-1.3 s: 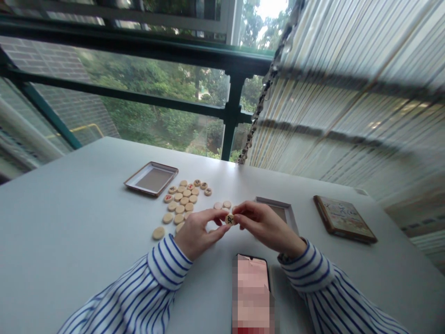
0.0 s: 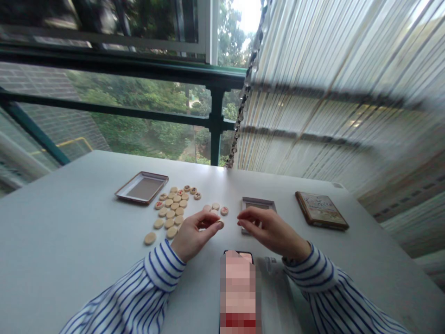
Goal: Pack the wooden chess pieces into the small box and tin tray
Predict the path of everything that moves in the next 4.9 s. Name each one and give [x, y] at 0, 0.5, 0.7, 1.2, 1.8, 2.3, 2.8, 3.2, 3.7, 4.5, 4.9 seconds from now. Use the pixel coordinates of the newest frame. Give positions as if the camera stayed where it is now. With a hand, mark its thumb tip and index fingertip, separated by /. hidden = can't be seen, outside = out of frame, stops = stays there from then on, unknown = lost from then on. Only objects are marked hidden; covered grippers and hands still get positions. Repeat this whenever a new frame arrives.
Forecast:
round wooden chess piece with black character: [220, 223] [248, 205] [253, 203] [257, 207] [257, 209] [262, 211] [267, 220] [264, 226] stops
left hand: [222, 225]/[220, 222] [251, 207]/[249, 205] [257, 202]/[256, 201] [259, 205]/[261, 204] [259, 207]/[258, 209] [255, 206]/[255, 207] [244, 210]/[244, 204] [245, 214]/[245, 206] stops
right hand: [242, 223]/[237, 223] [262, 213]/[256, 212] [266, 207]/[262, 204] [261, 212]/[258, 208] [260, 215]/[257, 210] [262, 215]/[259, 212] [270, 222]/[267, 223] [267, 227]/[267, 226] [266, 229]/[265, 228] [268, 222]/[266, 225] [267, 224]/[266, 227]

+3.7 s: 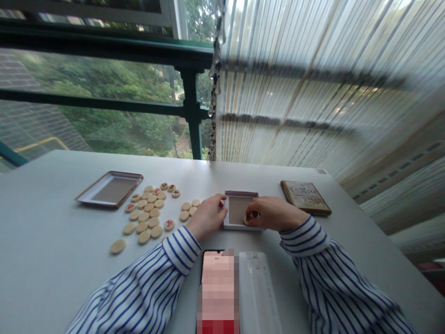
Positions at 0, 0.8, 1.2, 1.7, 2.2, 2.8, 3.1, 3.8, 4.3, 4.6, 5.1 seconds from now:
right hand: [249, 222]/[249, 221] [251, 215]/[250, 218] [250, 217]/[250, 219] [251, 218]/[250, 221] [252, 219]/[250, 222] [252, 219]/[250, 222] [256, 216]/[254, 220] [260, 220]/[257, 223] [260, 219]/[257, 222] [260, 218]/[257, 221] [261, 212]/[261, 216]

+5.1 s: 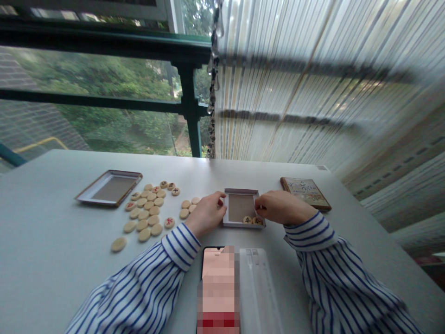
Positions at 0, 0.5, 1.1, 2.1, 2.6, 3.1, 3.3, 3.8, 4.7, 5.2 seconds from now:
round wooden chess piece with black character: hidden hidden hidden hidden hidden hidden [177, 237] [177, 237] [177, 236] [176, 223]
left hand: [225, 206]/[228, 198] [225, 205]/[228, 198] [225, 206]/[228, 198] [225, 206]/[228, 198] [226, 205]/[228, 198] [214, 189]/[213, 181] [200, 176]/[197, 169] [177, 199]/[180, 193] [180, 238]/[182, 233] [178, 225]/[183, 220]
right hand: [261, 209]/[261, 213] [260, 212]/[258, 216] [260, 217]/[255, 221] [261, 215]/[257, 218] [262, 212]/[261, 216] [258, 197]/[258, 198] [253, 194]/[254, 196] [241, 203]/[240, 205] [203, 221]/[201, 222] [202, 224]/[201, 224]

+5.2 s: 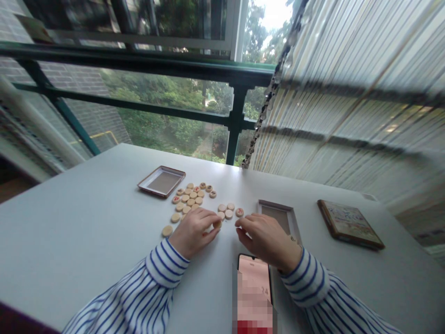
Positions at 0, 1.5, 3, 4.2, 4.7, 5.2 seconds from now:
round wooden chess piece with black character: [218, 224] [220, 217] [270, 217] [277, 231] stops
left hand: [218, 227]/[222, 223] [222, 223]/[222, 210] [270, 225]/[271, 213] [273, 236]/[277, 230] [272, 232]/[272, 231] [272, 230]/[270, 224]
right hand: [240, 230]/[237, 230] [240, 227]/[237, 227] [288, 229]/[282, 222] [282, 236]/[275, 230] stops

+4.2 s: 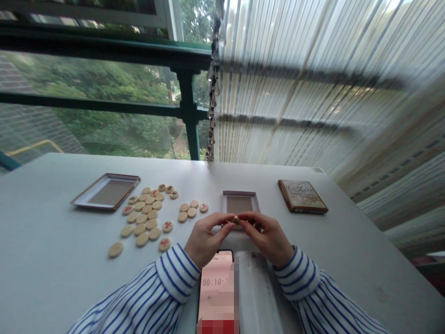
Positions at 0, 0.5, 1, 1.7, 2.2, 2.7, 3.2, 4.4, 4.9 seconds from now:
round wooden chess piece with black character: [236, 220] [234, 221] [233, 218] [234, 221] [235, 222] [234, 223] [242, 209] [236, 217] [235, 218]
left hand: [233, 225]/[237, 218] [231, 221]/[233, 220] [231, 219]/[231, 214] [232, 219]/[233, 217] [232, 220]/[234, 216] [232, 220]/[234, 217] [221, 214]/[222, 211] [223, 220]/[229, 217] [223, 221]/[229, 218]
right hand: [242, 222]/[236, 218] [240, 224]/[235, 221] [240, 225]/[235, 218] [241, 223]/[235, 219] [239, 229]/[233, 218] [237, 229]/[234, 217] [245, 215]/[241, 207] [237, 219]/[236, 218] [238, 220]/[235, 218]

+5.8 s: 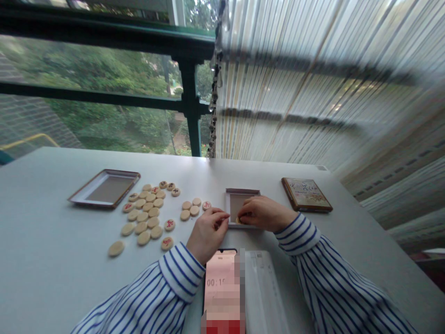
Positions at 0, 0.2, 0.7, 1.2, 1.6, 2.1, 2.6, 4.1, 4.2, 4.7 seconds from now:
left hand: [227, 219]/[232, 217] [227, 219]/[233, 216] [227, 220]/[232, 217] [227, 219]/[232, 217] [228, 220]/[231, 217] [227, 219]/[232, 216] [228, 218]/[232, 214] [187, 218]/[186, 212] stops
right hand: [243, 220]/[239, 222] [244, 218]/[239, 221] [245, 216]/[239, 218] [245, 218]/[240, 219] [250, 207]/[247, 209] [262, 204]/[259, 204] [262, 201]/[259, 201] [207, 204]/[205, 205] stops

